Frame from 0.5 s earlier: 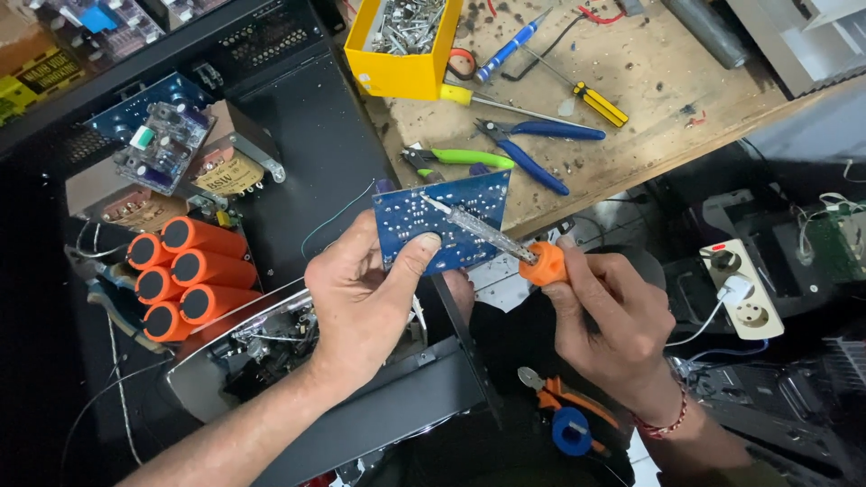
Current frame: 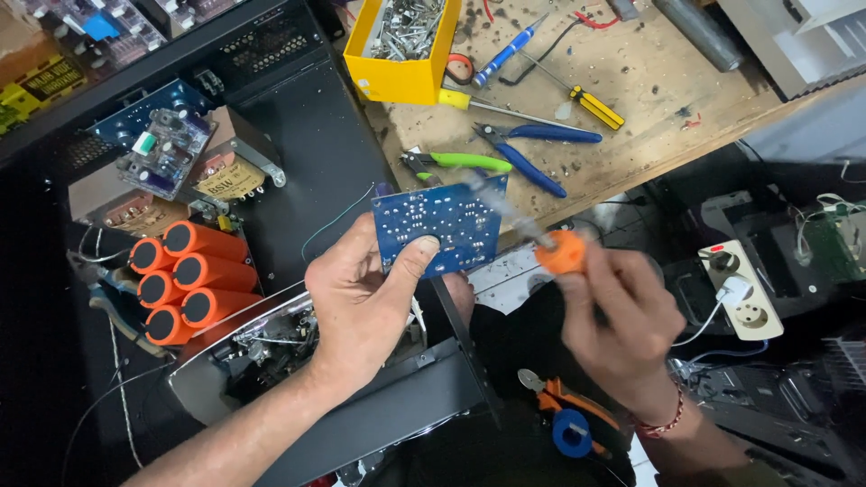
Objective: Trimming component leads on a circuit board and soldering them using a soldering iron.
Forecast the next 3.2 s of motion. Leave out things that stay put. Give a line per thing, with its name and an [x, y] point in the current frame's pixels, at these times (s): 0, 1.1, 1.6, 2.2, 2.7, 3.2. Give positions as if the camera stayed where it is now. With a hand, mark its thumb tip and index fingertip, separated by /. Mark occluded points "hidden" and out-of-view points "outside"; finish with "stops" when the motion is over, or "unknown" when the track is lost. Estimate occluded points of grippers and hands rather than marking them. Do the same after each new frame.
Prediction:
orange-handled soldering iron: [558, 250] [537, 266] [535, 265] [686, 223] [538, 265] [538, 264]
left hand: [428, 246]/[420, 217] [433, 249]/[427, 234] [431, 248]/[425, 232] [428, 245]/[421, 216] [431, 248]/[425, 218] [431, 249]/[423, 226]
right hand: [567, 275]/[585, 246] [543, 284]/[557, 249] [540, 284]/[558, 250] [662, 238]/[643, 246] [547, 287]/[560, 252] [543, 286]/[559, 251]

